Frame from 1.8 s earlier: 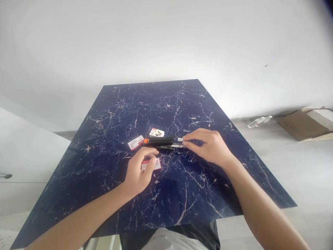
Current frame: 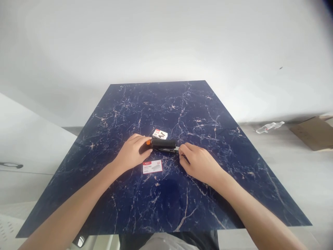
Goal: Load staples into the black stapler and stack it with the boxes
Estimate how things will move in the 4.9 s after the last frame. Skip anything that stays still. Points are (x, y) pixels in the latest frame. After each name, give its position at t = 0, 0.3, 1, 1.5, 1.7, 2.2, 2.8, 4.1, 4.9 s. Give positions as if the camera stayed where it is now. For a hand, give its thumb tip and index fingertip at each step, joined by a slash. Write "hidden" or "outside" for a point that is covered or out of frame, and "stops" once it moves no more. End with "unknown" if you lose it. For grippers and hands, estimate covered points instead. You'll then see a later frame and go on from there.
black stapler with orange button: (162, 144) (164, 146) (167, 146) (166, 145) (168, 144) (173, 145) (168, 147) stops
red and white staple box: (152, 167) (152, 167) (152, 167) (152, 167) (152, 167) (153, 150) (162, 159) stops
red and white staple box: (138, 143) (138, 143) (138, 143) (138, 143) (138, 143) (138, 143) hidden (160, 152) (161, 152)
silver strip of staples: (177, 148) (179, 146) (184, 143) hidden hidden hidden hidden hidden hidden
left hand: (150, 149)/(153, 140) (155, 153)/(159, 145) (158, 155)/(159, 144) (158, 154)/(160, 144) (163, 159)/(163, 141) (158, 160)/(158, 148) (152, 149)/(155, 136) (160, 158)/(162, 143) (158, 132)/(155, 129)
right hand: (184, 156)/(182, 157) (176, 168)/(179, 169) (189, 153)/(192, 155) (173, 164)/(178, 161) (176, 156)/(176, 156) (180, 145)/(179, 139) (172, 157)/(170, 140) (175, 155)/(171, 146) (175, 155)/(172, 148)

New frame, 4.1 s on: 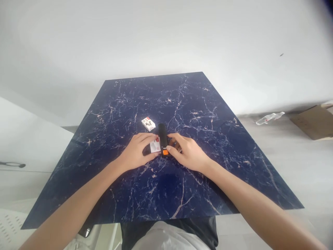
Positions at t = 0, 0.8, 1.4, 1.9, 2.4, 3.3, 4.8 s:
black stapler with orange button: (163, 139) (164, 140) (163, 139) (165, 139) (169, 134) (228, 108) (229, 114)
red and white staple box: (156, 153) (156, 153) (158, 156) (159, 159) (164, 151) hidden (220, 127)
red and white staple box: (155, 145) (156, 145) (156, 145) (157, 150) (162, 142) (220, 118) (220, 122)
small white box with product picture: (148, 124) (152, 129) (154, 134) (156, 135) (160, 131) (221, 110) (214, 112)
left hand: (156, 151)/(157, 136) (154, 126)/(151, 124) (155, 138)/(157, 126) (157, 153)/(159, 128) (164, 155)/(165, 121) (226, 131)/(224, 101) (146, 101)/(146, 95)
right hand: (170, 147)/(166, 139) (170, 147)/(167, 140) (170, 147)/(167, 141) (171, 146)/(167, 140) (172, 148)/(170, 130) (230, 115)/(233, 106) (166, 107)/(166, 95)

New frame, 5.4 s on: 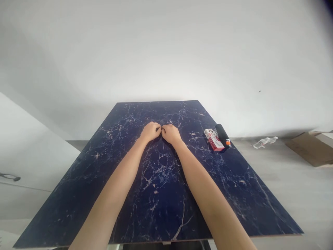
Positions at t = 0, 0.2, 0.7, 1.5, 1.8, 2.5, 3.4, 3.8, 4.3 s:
black stapler with orange button: (223, 136) (223, 136) (223, 136) (223, 136) (223, 136) (223, 136) (223, 136) (222, 132) (158, 134)
red and white staple box: (216, 147) (216, 147) (216, 147) (216, 147) (216, 147) (216, 147) (216, 147) (217, 148) (152, 152)
red and white staple box: (216, 143) (216, 143) (216, 143) (216, 143) (216, 143) (216, 143) (216, 143) (217, 144) (151, 145)
small white box with product picture: (210, 133) (210, 133) (210, 133) (210, 133) (210, 133) (210, 133) (210, 133) (210, 133) (150, 135)
left hand: (160, 129)/(162, 131) (160, 130)/(160, 133) (160, 130)/(161, 130) (159, 130)/(161, 131) (160, 131)/(161, 131) (160, 131)/(161, 131) (160, 130)/(161, 131) (158, 137)/(159, 138) (138, 151)/(142, 143)
right hand: (164, 130)/(162, 131) (164, 130)/(162, 131) (164, 132)/(161, 130) (164, 131)/(161, 131) (164, 131)/(161, 131) (164, 131)/(161, 131) (168, 129)/(164, 125) (215, 132)/(224, 127) (154, 137)/(160, 133)

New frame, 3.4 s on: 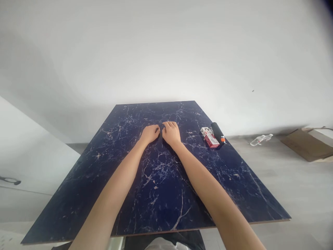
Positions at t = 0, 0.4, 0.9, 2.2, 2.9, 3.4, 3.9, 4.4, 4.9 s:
black stapler with orange button: (218, 133) (216, 131) (156, 134) (130, 137) (121, 140) (119, 140) (118, 139) (112, 141) (114, 141)
red and white staple box: (212, 144) (212, 146) (150, 151) hidden hidden hidden hidden (111, 136) (111, 136)
red and white staple box: (212, 140) (211, 141) (150, 145) (118, 146) (111, 137) (108, 138) (103, 140) (88, 138) (119, 146)
small white box with product picture: (206, 131) (205, 132) (148, 135) (124, 134) (122, 129) stops
left hand: (157, 130)/(159, 132) (156, 136)/(157, 137) (137, 150)/(141, 143) (126, 147)/(124, 141) (113, 146)/(111, 140) (111, 149)/(109, 143) (104, 144)/(98, 148) (92, 139)/(84, 142) (120, 147)/(121, 143)
right hand: (165, 129)/(162, 125) (209, 130)/(218, 126) (152, 136)/(158, 132) (139, 134)/(133, 134) (134, 140)/(134, 140) (143, 131)/(138, 130) (134, 137)/(132, 134) (130, 141)/(126, 133) (133, 141)/(133, 140)

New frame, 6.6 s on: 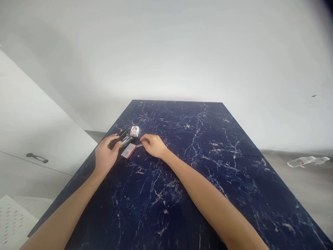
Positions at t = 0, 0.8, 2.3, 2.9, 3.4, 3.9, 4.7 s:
black stapler with orange button: (120, 140) hidden (165, 162) (163, 162) (167, 163) (167, 166) (160, 162)
red and white staple box: (129, 151) (129, 151) (166, 186) stops
small white box with product picture: (135, 131) (135, 131) (183, 168) (191, 163) (205, 161) stops
silver strip of staples: (139, 146) (139, 146) hidden (181, 173) (178, 176) hidden hidden
right hand: (145, 142)/(140, 141) (146, 142)/(140, 139) (185, 162)/(180, 159) (185, 174)/(182, 173) (183, 177)/(181, 176) (187, 175)/(187, 177) (180, 188)/(175, 186)

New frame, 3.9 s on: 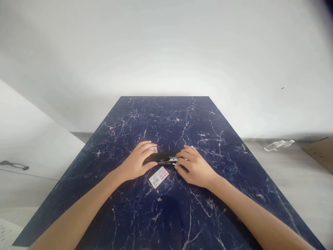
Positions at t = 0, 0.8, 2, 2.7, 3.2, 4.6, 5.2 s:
black stapler with orange button: (158, 159) (151, 155) (157, 160) (157, 159) (157, 160) (159, 159) (173, 159)
red and white staple box: (159, 177) (159, 177) (159, 177) (159, 177) (159, 177) (159, 177) (170, 189)
left hand: (155, 162)/(158, 153) (165, 177)/(171, 176) (155, 164)/(158, 155) (155, 164)/(158, 156) (155, 164)/(158, 156) (154, 166)/(157, 158) (167, 195)/(171, 163)
right hand: (177, 165)/(177, 167) (170, 177)/(166, 176) (178, 163)/(174, 161) (179, 163)/(174, 162) (178, 163)/(174, 164) (173, 179)/(176, 178) (181, 165)/(178, 163)

